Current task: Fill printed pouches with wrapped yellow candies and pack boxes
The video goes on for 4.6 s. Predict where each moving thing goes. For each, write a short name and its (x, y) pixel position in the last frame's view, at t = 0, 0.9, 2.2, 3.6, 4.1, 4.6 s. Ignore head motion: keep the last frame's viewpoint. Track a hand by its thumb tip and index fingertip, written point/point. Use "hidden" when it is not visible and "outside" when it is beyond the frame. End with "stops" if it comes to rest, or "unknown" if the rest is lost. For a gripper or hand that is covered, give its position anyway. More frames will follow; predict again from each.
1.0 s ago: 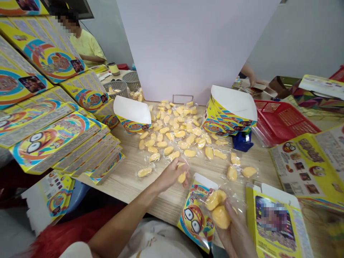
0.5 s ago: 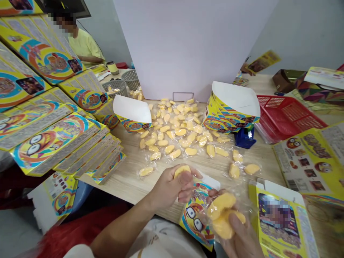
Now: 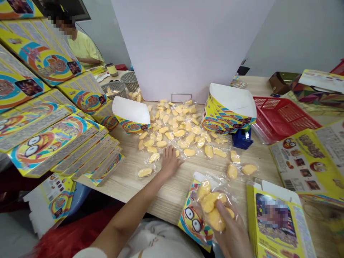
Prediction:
yellow cartoon candy box: (196, 212) (196, 212) (196, 212) (203, 227) (206, 225) (208, 219)
bunch of wrapped yellow candies: (213, 206) (218, 200) (255, 218) (224, 195) (220, 195) (239, 190)
small handful of wrapped yellow candies: hidden hidden (185, 181) hidden hidden (226, 179)
left hand: (185, 159)/(180, 150) (197, 162)/(211, 170) (180, 175)/(195, 194) (206, 188)/(208, 186) (209, 190)/(206, 186) (223, 187)/(222, 175)
right hand: (217, 199)/(215, 193) (224, 204)/(221, 194) (262, 216)/(249, 203) (223, 189)/(219, 188) (216, 196)/(216, 193) (234, 185)/(229, 175)

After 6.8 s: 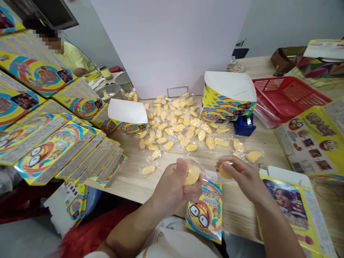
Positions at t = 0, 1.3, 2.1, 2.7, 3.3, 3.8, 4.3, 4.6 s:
yellow cartoon candy box: (205, 209) (206, 213) (203, 213) (196, 213) (199, 214) (198, 215) stops
left hand: (181, 155)/(200, 181) (212, 177)/(210, 178) (200, 187)/(198, 178) (197, 179)/(196, 177) (200, 195)/(204, 192) (197, 187)/(198, 193) (193, 201)/(196, 187) (193, 200)/(194, 180)
right hand: (223, 163)/(219, 162) (213, 180)/(210, 183) (220, 188)/(217, 188) (207, 187)/(210, 190) (215, 199)/(212, 199) (211, 196)/(206, 194) (208, 200)/(204, 194) (210, 198)/(207, 198)

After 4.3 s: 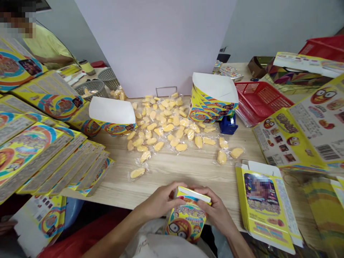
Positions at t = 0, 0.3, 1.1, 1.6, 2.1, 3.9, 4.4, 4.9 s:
yellow cartoon candy box: (187, 214) (187, 216) (186, 218) (185, 207) (184, 196) (174, 201) (177, 190) (180, 180)
left hand: (184, 202)/(187, 188) (183, 201)/(184, 180) (181, 198)/(188, 191) (184, 194)/(183, 190) (182, 186)/(179, 183) (147, 170)/(138, 158) (148, 137)/(143, 133) (137, 146)/(137, 139)
right hand: (198, 199)/(194, 193) (200, 197)/(197, 197) (201, 193)/(195, 193) (202, 181)/(196, 178) (232, 122)/(230, 122) (178, 188)/(181, 176) unknown

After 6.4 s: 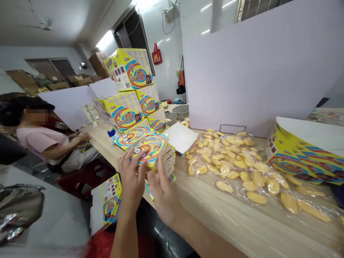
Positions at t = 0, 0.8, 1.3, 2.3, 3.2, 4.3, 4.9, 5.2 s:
white-lined printed display tray: (181, 138) (185, 135) (217, 195) (225, 191) stops
stack of four yellow candy boxes: hidden hidden hidden (151, 151) (216, 187) (201, 179) stops
yellow cartoon candy box: hidden hidden hidden hidden (157, 162) (157, 162) (201, 225) (213, 210)
left hand: (143, 161)/(143, 152) (195, 149)/(195, 151) (196, 217)/(201, 220) (134, 154)/(145, 147) (206, 197)/(217, 171) (152, 176)/(137, 170) (166, 214)/(173, 203) (198, 205)/(207, 196)

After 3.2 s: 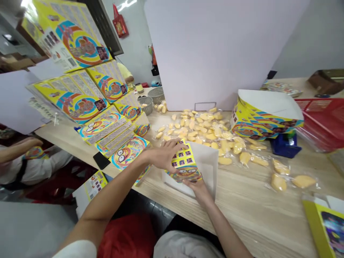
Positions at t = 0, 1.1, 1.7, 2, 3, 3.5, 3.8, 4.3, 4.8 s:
stack of four yellow candy boxes: (184, 163) (173, 159) stops
yellow cartoon candy box: (129, 152) (129, 152) (170, 199) (185, 182) (177, 175) (172, 175) stops
stack of three yellow candy boxes: (101, 125) (101, 125) (101, 125) (101, 125) (101, 125) (101, 125) (105, 129) (140, 112) (220, 156)
left hand: (177, 174)/(187, 148) (125, 167)/(107, 164) (139, 199)/(145, 188) (170, 182)/(178, 172) (164, 177)/(172, 171) (71, 145)/(80, 143) (74, 135)/(96, 134) (121, 118)/(121, 108) (214, 159)/(227, 126)
right hand: (183, 178)/(191, 165) (175, 178)/(189, 159) (191, 180)/(191, 163) (200, 195)/(197, 180) unknown

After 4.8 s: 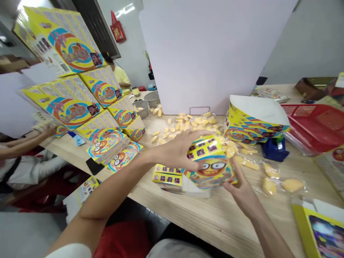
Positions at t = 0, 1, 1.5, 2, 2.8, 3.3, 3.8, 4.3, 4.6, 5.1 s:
stack of three yellow candy boxes: (210, 161) (205, 154) (193, 155) (191, 157) (195, 159) (196, 159) (194, 161) (191, 157) stops
pair of yellow candy boxes: (106, 143) (106, 143) (106, 143) (106, 143) (106, 143) (109, 145) (107, 146) (214, 204) (217, 191) (209, 189)
left hand: (201, 166)/(213, 133) (179, 145)/(182, 143) (180, 138)/(185, 133) (186, 162)/(186, 151) (195, 171)/(192, 150) (92, 154)/(83, 157) (99, 154)/(82, 155) (200, 219)/(215, 188) (181, 158)/(177, 147) (179, 157)/(177, 148)
right hand: (220, 179)/(225, 156) (202, 161)/(209, 140) (194, 173)/(207, 145) (196, 173)/(205, 153) (199, 177)/(201, 178) (200, 178)/(204, 184) (196, 180)/(207, 163) unknown

